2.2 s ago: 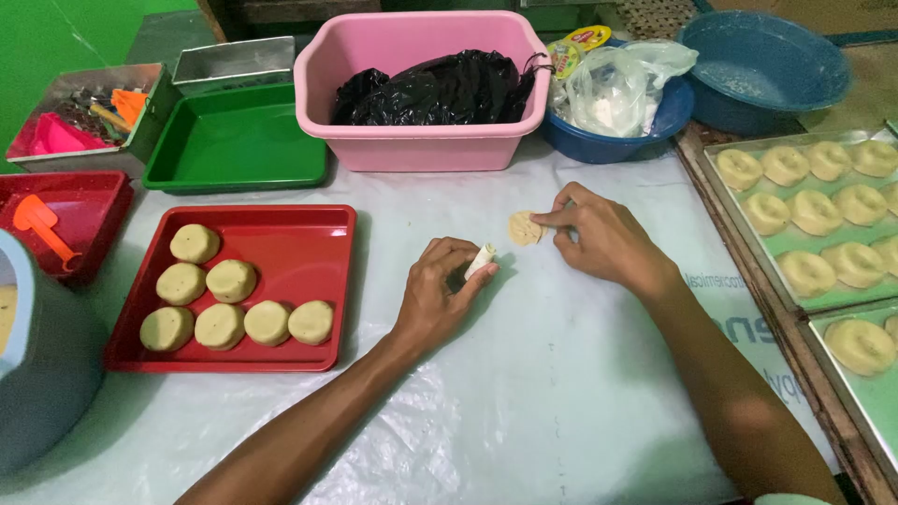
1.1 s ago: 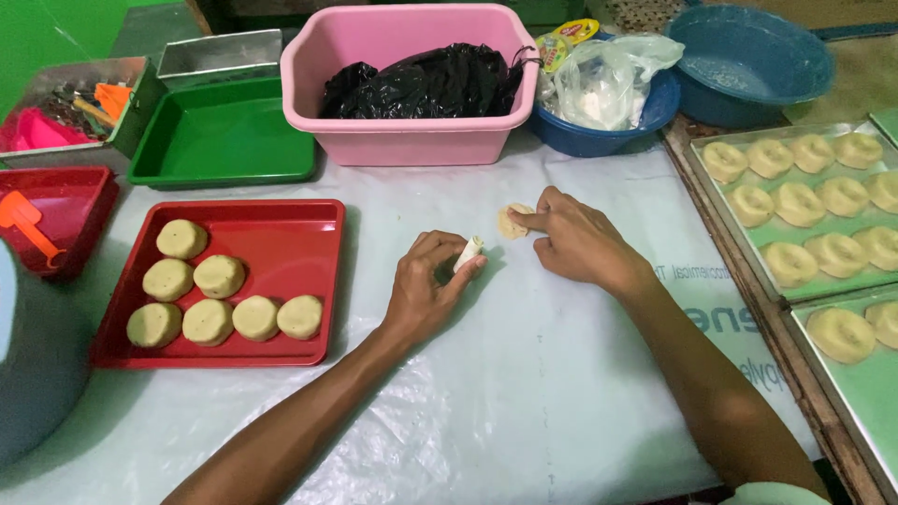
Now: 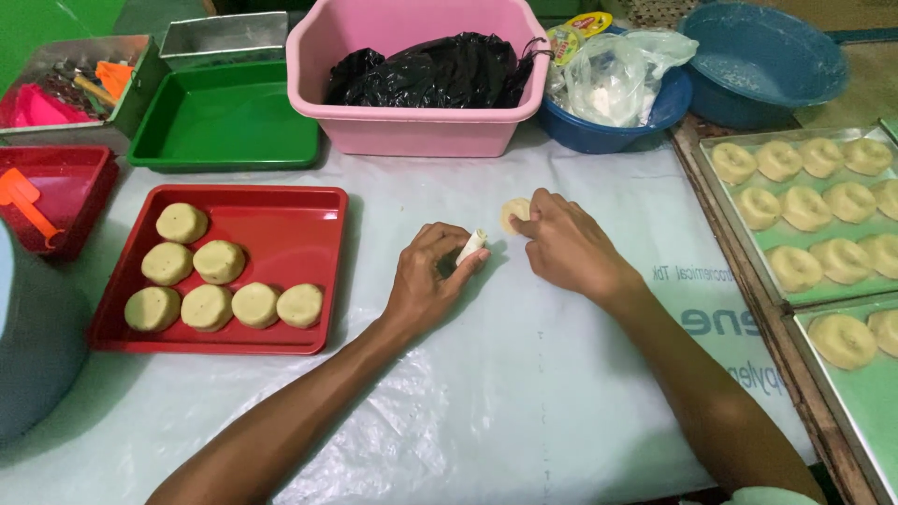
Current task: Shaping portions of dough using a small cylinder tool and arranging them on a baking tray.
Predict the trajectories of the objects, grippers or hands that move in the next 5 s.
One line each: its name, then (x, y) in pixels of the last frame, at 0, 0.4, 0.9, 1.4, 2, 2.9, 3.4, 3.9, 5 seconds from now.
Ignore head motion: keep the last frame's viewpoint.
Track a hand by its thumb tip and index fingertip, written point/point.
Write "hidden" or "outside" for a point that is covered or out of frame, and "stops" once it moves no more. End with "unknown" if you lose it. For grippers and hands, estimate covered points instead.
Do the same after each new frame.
right hand: (537, 243)/(514, 226) (559, 236)/(556, 219) (551, 235)/(534, 219) (552, 249)/(521, 226) (548, 233)/(539, 213) (552, 234)/(529, 204) (558, 229)/(518, 204) (555, 232)/(523, 223) (518, 233)/(499, 201)

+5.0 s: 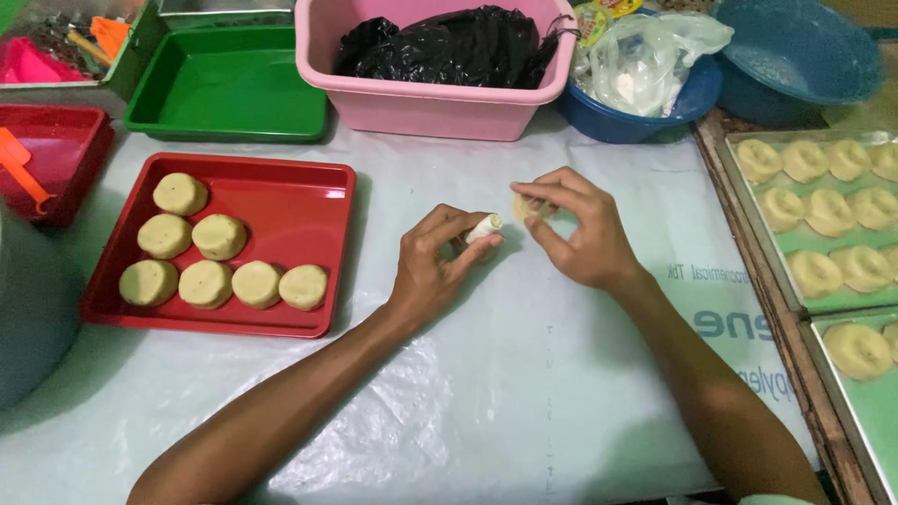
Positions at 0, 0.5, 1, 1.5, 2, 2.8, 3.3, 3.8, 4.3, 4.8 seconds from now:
small white cylinder tool: (483, 229) (504, 217) (493, 228) (488, 231) stops
left hand: (497, 244)/(492, 216) (497, 252)/(481, 204) (501, 269)/(476, 222) stops
right hand: (531, 222)/(514, 188) (507, 227)/(501, 202) (492, 237)/(481, 212) (493, 237)/(482, 218) (492, 244)/(482, 223) (485, 244)/(479, 226) (480, 243)/(485, 227) (492, 240)/(484, 223) (487, 245)/(485, 230) (481, 248)/(496, 232)

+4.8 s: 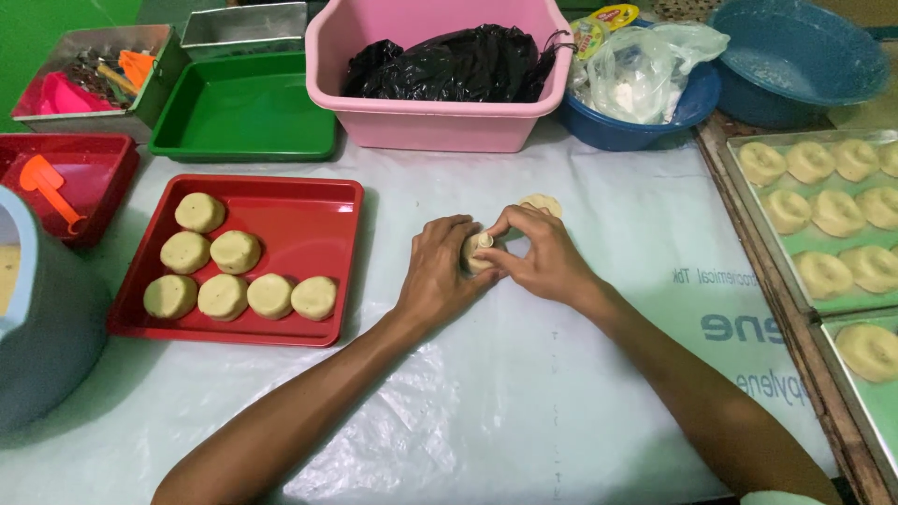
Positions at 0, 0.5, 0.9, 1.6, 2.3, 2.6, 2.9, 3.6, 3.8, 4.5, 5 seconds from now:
small white cylinder tool: (484, 241) (484, 239) (526, 239) (537, 270) (533, 286) stops
round dough portion: (478, 252) (479, 252) (484, 253) (484, 252) (485, 255) (485, 255) (486, 258) (525, 221) (676, 216) outside outside
left hand: (499, 277)/(475, 226) (501, 277)/(477, 224) (502, 277)/(479, 246) (486, 266)/(455, 211) (493, 277)/(461, 222) (485, 275)/(463, 224) (465, 248)/(456, 228) (441, 225)/(441, 228) (470, 244)/(456, 234) (483, 276)/(474, 243) (480, 277)/(470, 244)
right hand: (481, 254)/(496, 238) (483, 253)/(491, 237) (519, 231)/(520, 212) (514, 260)/(514, 252) (516, 262)/(507, 240) (512, 271)/(498, 230) (494, 255)/(493, 237) (525, 217)/(517, 206) (680, 208)/(666, 200) outside outside

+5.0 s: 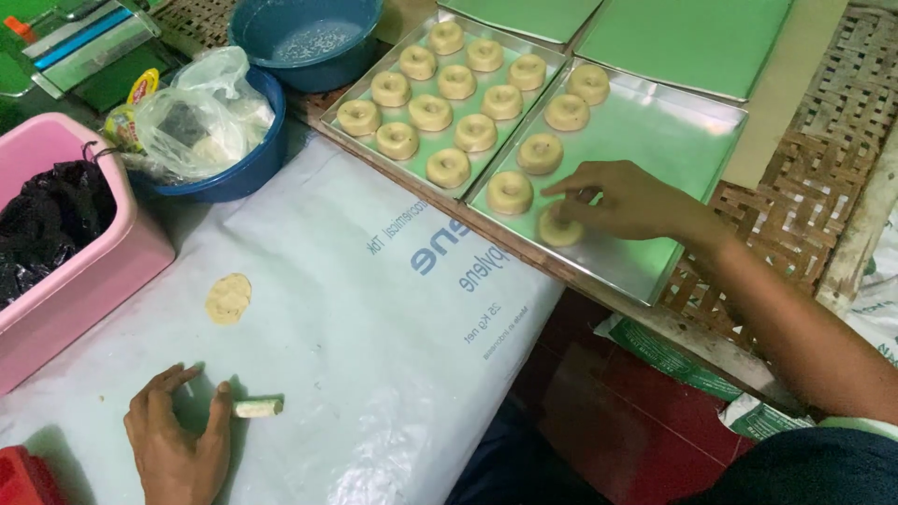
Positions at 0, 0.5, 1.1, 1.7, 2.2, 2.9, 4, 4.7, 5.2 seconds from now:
small white cylinder tool: (257, 407) (257, 407) (257, 407) (257, 407) hidden hidden hidden (252, 437) (198, 377)
round dough portion: outside outside outside outside outside outside outside (248, 330) (257, 348)
left hand: (231, 395)/(193, 377) (226, 396)/(186, 379) (217, 409)/(179, 393) (230, 397)/(207, 383) (248, 384)/(230, 383) (203, 454)/(150, 440) (215, 428)/(197, 417) (267, 462)/(248, 421) (216, 387)/(199, 363)
right hand: (556, 212)/(545, 201) (559, 199)/(556, 196) (322, 421)/(296, 411) outside outside outside outside (217, 343)/(197, 330) (250, 354)/(224, 338)

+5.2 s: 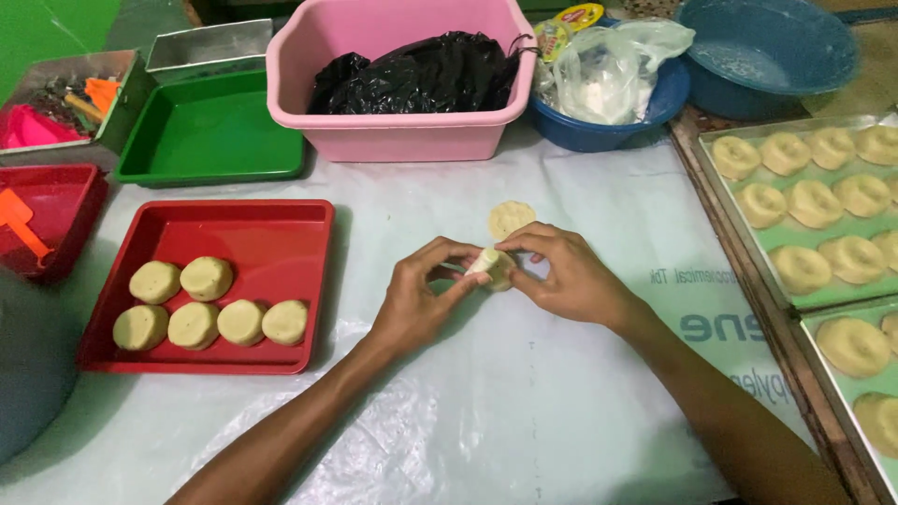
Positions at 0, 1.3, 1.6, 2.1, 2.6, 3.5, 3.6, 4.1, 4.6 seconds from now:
small white cylinder tool: (480, 265) (502, 252) stops
left hand: (483, 281)/(485, 256) (506, 302)/(486, 246) stops

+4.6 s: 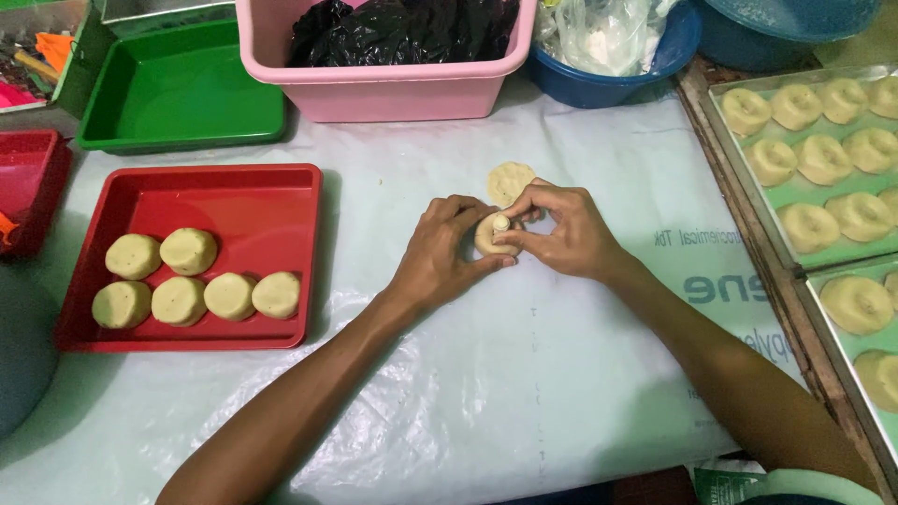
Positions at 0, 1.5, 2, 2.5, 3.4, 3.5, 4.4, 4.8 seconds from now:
small white cylinder tool: (501, 224) (526, 207) (511, 219) (504, 214) (500, 225) stops
left hand: (510, 270)/(493, 214) (509, 264)/(500, 231) (487, 227)/(485, 219) (481, 256)/(475, 199) (501, 268)/(487, 208) stops
right hand: (501, 241)/(510, 221) (541, 198)/(532, 182) (534, 220)/(531, 197) (505, 224)/(512, 191) (503, 241)/(490, 216) (504, 237)/(492, 215) (497, 242)/(507, 224) (493, 240)/(510, 223)

